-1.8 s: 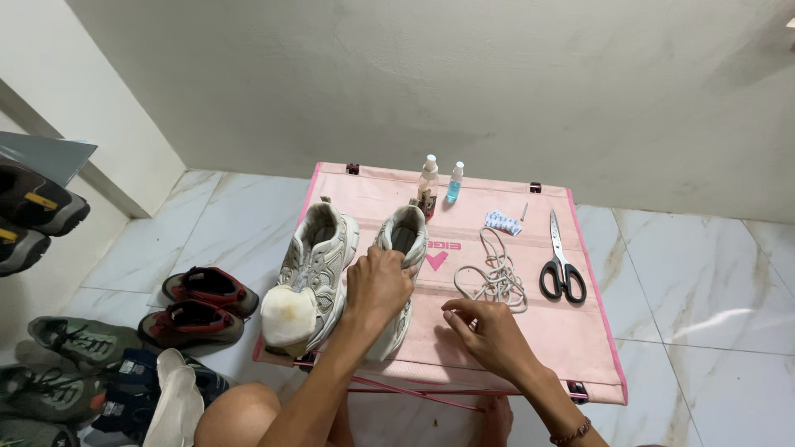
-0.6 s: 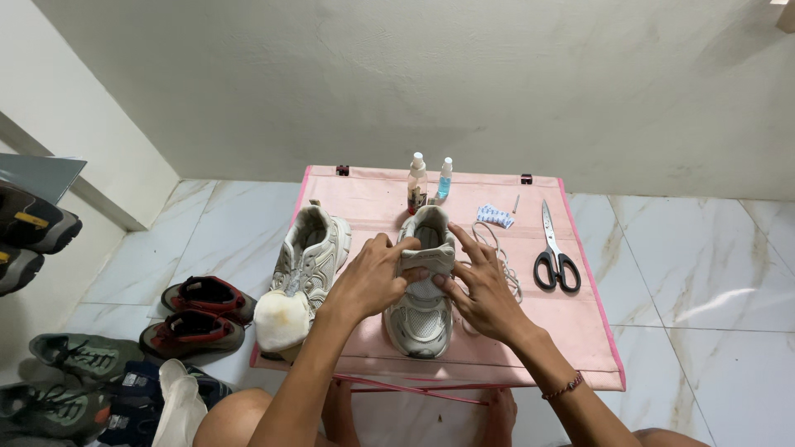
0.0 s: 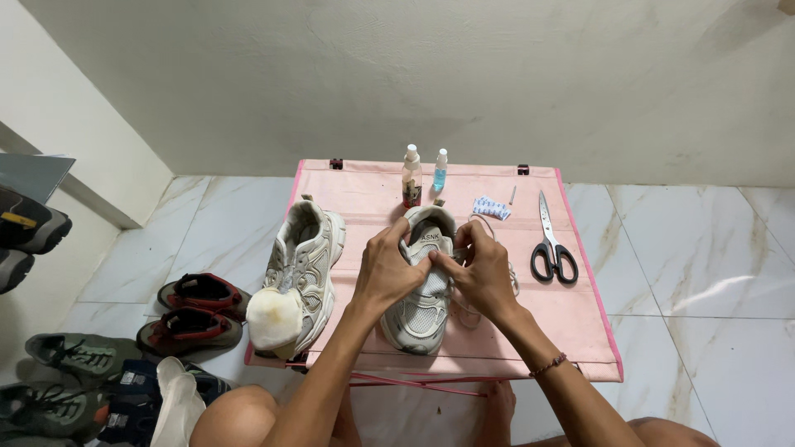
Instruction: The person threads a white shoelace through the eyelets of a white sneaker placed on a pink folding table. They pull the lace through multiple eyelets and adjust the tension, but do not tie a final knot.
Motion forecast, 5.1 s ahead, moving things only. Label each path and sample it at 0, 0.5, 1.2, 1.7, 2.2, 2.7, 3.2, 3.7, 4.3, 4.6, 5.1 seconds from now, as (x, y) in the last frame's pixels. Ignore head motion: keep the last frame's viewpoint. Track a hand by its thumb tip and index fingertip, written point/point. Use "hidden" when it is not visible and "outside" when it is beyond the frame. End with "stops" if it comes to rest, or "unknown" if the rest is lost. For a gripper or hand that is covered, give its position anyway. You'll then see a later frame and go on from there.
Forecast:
white sneaker: (422, 279) (426, 281) (443, 280) stops
white shoelace: (507, 276) (507, 276) (507, 276) (507, 276) (483, 271) (469, 280) (460, 281) (466, 273) (479, 264) (456, 287) (446, 286)
left hand: (432, 258)/(411, 245) (441, 290)/(412, 248) (437, 282)/(427, 251) (437, 272)/(428, 238) (437, 269)/(433, 236) (493, 289)/(493, 264) (458, 253)/(457, 258) (444, 266)/(441, 269) (429, 232)/(427, 238) (447, 243)/(449, 240) (469, 263)/(465, 264)
right hand: (431, 256)/(457, 247) (448, 276)/(452, 255) (460, 287)/(479, 265) (481, 304)/(479, 295) (495, 282)/(491, 283) (501, 253)/(493, 250) (498, 256)/(502, 260) (540, 226)/(541, 241) (578, 218)/(566, 231) (517, 252)/(527, 235) (515, 243)/(497, 249)

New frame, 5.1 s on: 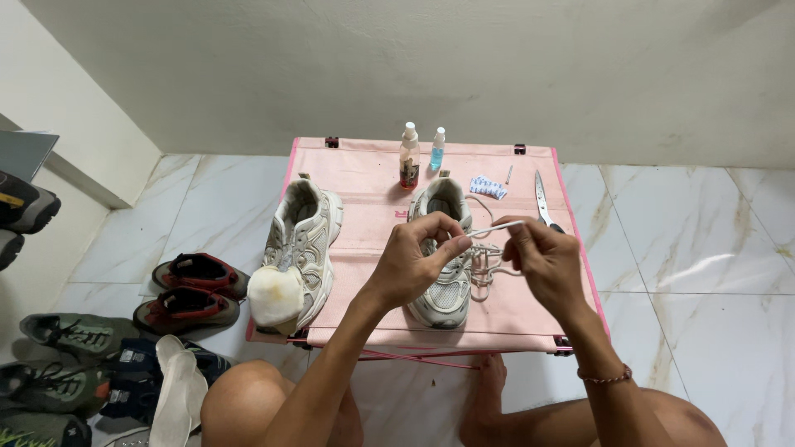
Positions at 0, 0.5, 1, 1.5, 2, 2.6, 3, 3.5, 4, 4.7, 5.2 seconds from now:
white sneaker: (443, 258) (443, 258) (443, 258) (443, 258) (443, 258) (443, 258) (458, 248) stops
white shoelace: (483, 250) (490, 246) (474, 255) (493, 256) (481, 265) (483, 261) (483, 263) (481, 265) (480, 259) (479, 272) (480, 271)
left hand: (468, 240)/(464, 242) (438, 217)/(434, 225) (476, 237)/(475, 236) (425, 242)/(433, 244) (459, 260)/(463, 252) (447, 252)/(447, 232) (451, 252)/(447, 252) (448, 255)/(442, 259) (447, 257)/(440, 260) (445, 286)/(444, 276) (447, 287)/(448, 281)
right hand: (512, 221)/(495, 227) (597, 199)/(568, 202) (452, 283)/(450, 249) (536, 216)/(536, 236) (459, 260)/(456, 241) (493, 255)/(489, 257) (469, 259)/(466, 226) (461, 257)/(469, 239) (479, 263)/(473, 255) (474, 263)/(474, 249) (479, 269)/(466, 245)

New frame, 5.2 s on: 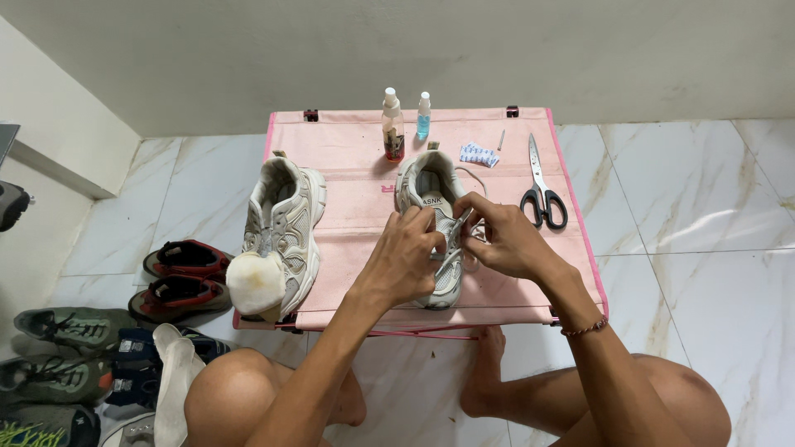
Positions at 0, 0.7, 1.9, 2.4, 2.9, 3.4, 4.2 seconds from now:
left hand: (436, 264)/(437, 258) (438, 255)/(437, 261) (416, 255)/(430, 231) (411, 255)/(432, 229) (409, 249)/(434, 221) (436, 223)/(428, 222) (421, 228)/(426, 226)
right hand: (469, 244)/(455, 219) (467, 247)/(445, 211) (467, 248)/(462, 242) (462, 250)/(462, 248) (457, 250)/(459, 250) (460, 205)/(456, 207) (457, 239)/(458, 237)

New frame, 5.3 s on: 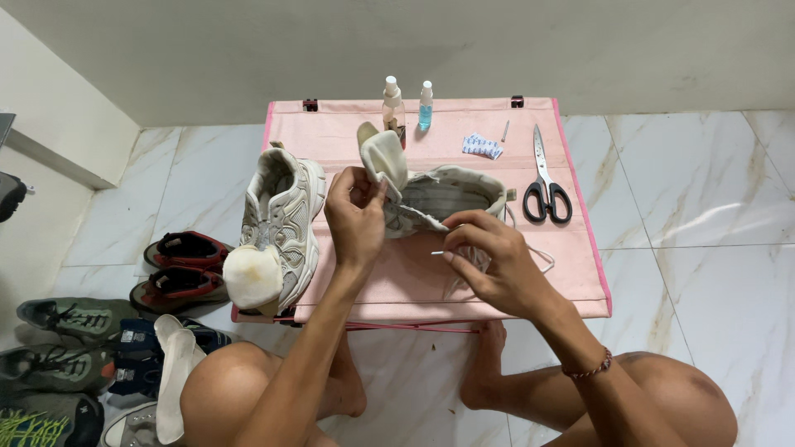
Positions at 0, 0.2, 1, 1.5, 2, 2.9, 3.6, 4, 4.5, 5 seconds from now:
white sneaker: (429, 204) (426, 219) (426, 234) (421, 232) (426, 232) (445, 236) (455, 249) stops
white shoelace: (467, 262) (459, 286) (453, 301) (447, 302) (446, 303) (462, 301) (476, 299) stops
left hand: (379, 183)/(381, 184) (372, 181)/(371, 182) (370, 189)/(370, 181) (376, 195)/(374, 179) (415, 210)/(383, 197) (440, 246)/(390, 195) (415, 243)/(418, 181) (415, 246)/(428, 187) (415, 247)/(431, 193) (414, 235)/(432, 192)
right hand: (446, 254)/(446, 250) (431, 272)/(429, 270) (451, 229)/(450, 227) (437, 257)/(430, 252) (431, 265)/(424, 262) (456, 235)/(447, 230) (453, 243)/(448, 238) (449, 243)/(437, 237) (453, 243)/(445, 239) (453, 240)/(445, 238)

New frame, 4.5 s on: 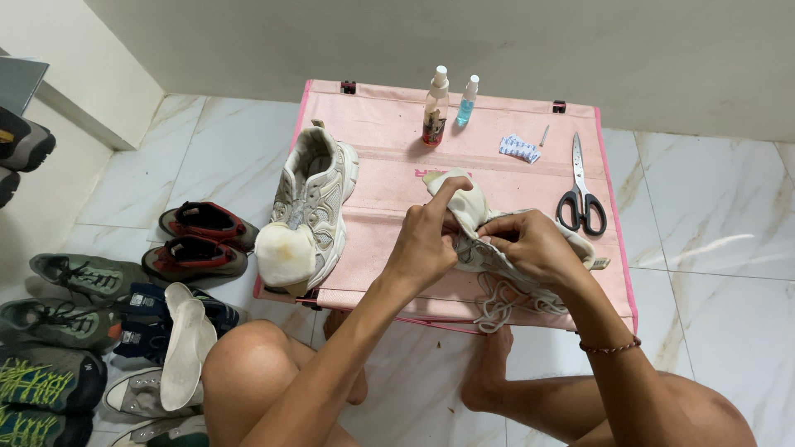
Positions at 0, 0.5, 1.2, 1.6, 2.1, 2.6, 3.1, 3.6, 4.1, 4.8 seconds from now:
left hand: (449, 242)/(474, 189) (450, 230)/(476, 188) (456, 211)/(463, 206) (458, 213)/(463, 202) (460, 234)/(471, 192) (448, 226)/(459, 190) (429, 248)/(413, 223) (471, 240)/(469, 229) (445, 222)/(444, 227) (400, 185)/(395, 185)
right hand: (484, 243)/(475, 238) (483, 239)/(474, 236) (479, 245)/(473, 240) (476, 252)/(469, 245) (476, 245)/(471, 234) (489, 222)/(475, 235) (489, 241)/(483, 226) (503, 231)/(495, 222) (536, 282)/(518, 246) (551, 271)/(555, 267)

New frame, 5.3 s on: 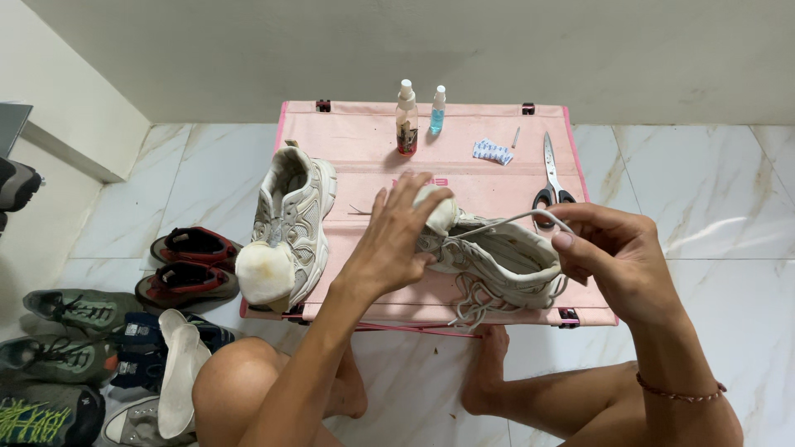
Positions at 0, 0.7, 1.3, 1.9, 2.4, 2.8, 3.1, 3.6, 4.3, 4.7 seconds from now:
white sneaker: (479, 253) (469, 234) (455, 215) (445, 219) stops
white shoelace: (478, 292) (492, 293) (496, 282) (484, 295) (483, 299) (483, 293) stops
left hand: (431, 261)/(450, 196) (452, 240)/(440, 228) (433, 223)/(425, 213) (405, 248)/(412, 193) (419, 208)/(422, 210) (427, 206)/(423, 205) (431, 203)/(417, 201) (429, 202)/(420, 196) (418, 199)/(411, 210) (421, 204)/(421, 195)
right hand: (553, 236)/(541, 217) (542, 226)/(534, 199) (547, 210)/(543, 195) (480, 239)/(470, 216) (445, 241)/(446, 209) (472, 218)/(465, 201) (466, 204)/(461, 198) (464, 203)/(464, 204) (477, 213)/(467, 205) (479, 221)/(470, 216)

